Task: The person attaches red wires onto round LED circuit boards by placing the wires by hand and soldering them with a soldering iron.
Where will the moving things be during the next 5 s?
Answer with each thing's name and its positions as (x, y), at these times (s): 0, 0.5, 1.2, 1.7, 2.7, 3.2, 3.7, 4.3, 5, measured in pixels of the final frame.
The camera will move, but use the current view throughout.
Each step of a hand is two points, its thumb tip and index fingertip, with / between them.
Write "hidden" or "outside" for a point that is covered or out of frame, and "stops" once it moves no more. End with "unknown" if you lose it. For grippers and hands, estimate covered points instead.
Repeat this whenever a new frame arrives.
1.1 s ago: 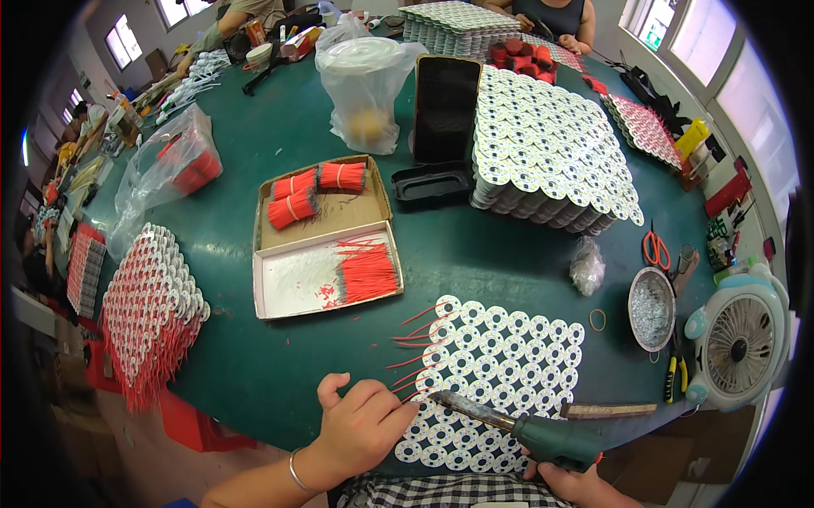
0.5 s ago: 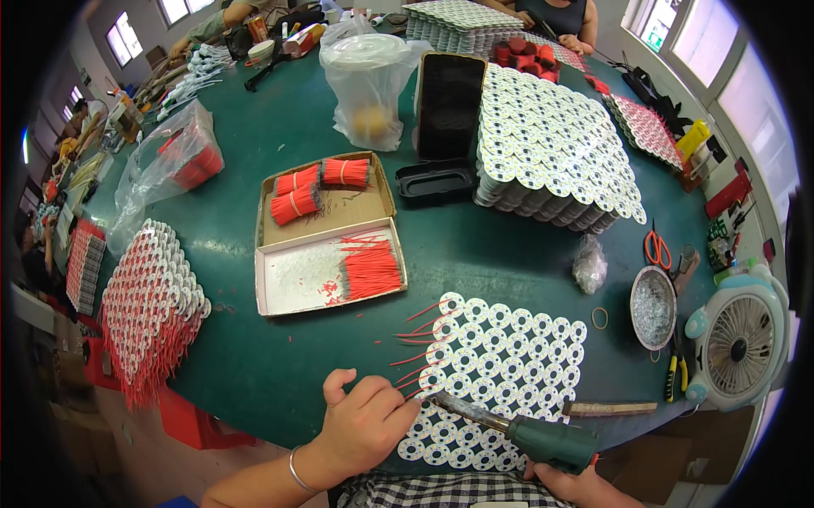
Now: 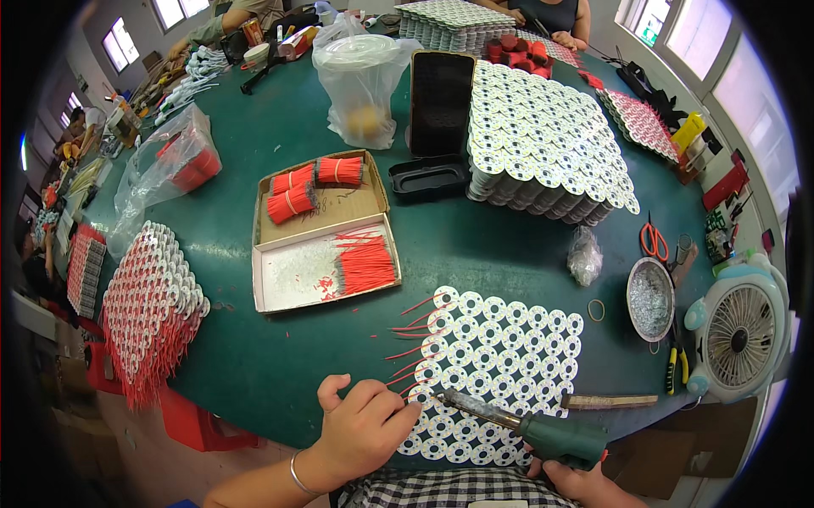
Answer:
green soldering gun: (544, 434) (536, 437) (589, 381) (591, 376) (599, 380) (619, 407) (563, 467) (542, 467) (564, 469)
sheet of round white LED boards: (491, 376) (491, 376) (500, 380) (506, 385) stops
short red wire: (408, 389) (410, 387) (422, 424) stops
short red wire: hidden hidden hidden hidden (380, 353) hidden hidden hidden (414, 431)
left hand: (405, 414)/(413, 411) (408, 414)/(416, 409) (423, 418)/(434, 408) (363, 259)/(362, 254) (369, 337)/(374, 327) (402, 445)/(414, 437) (415, 441)/(420, 439) (415, 439)/(421, 432) (413, 445)/(420, 441)
right hand: (541, 460)/(536, 451) (538, 467)/(529, 448) (582, 420)/(577, 380) (586, 418)/(581, 378) (592, 416)/(581, 378) (605, 448)/(582, 409) (545, 489)/(540, 465) (532, 487)/(535, 462) (542, 489)/(546, 464)

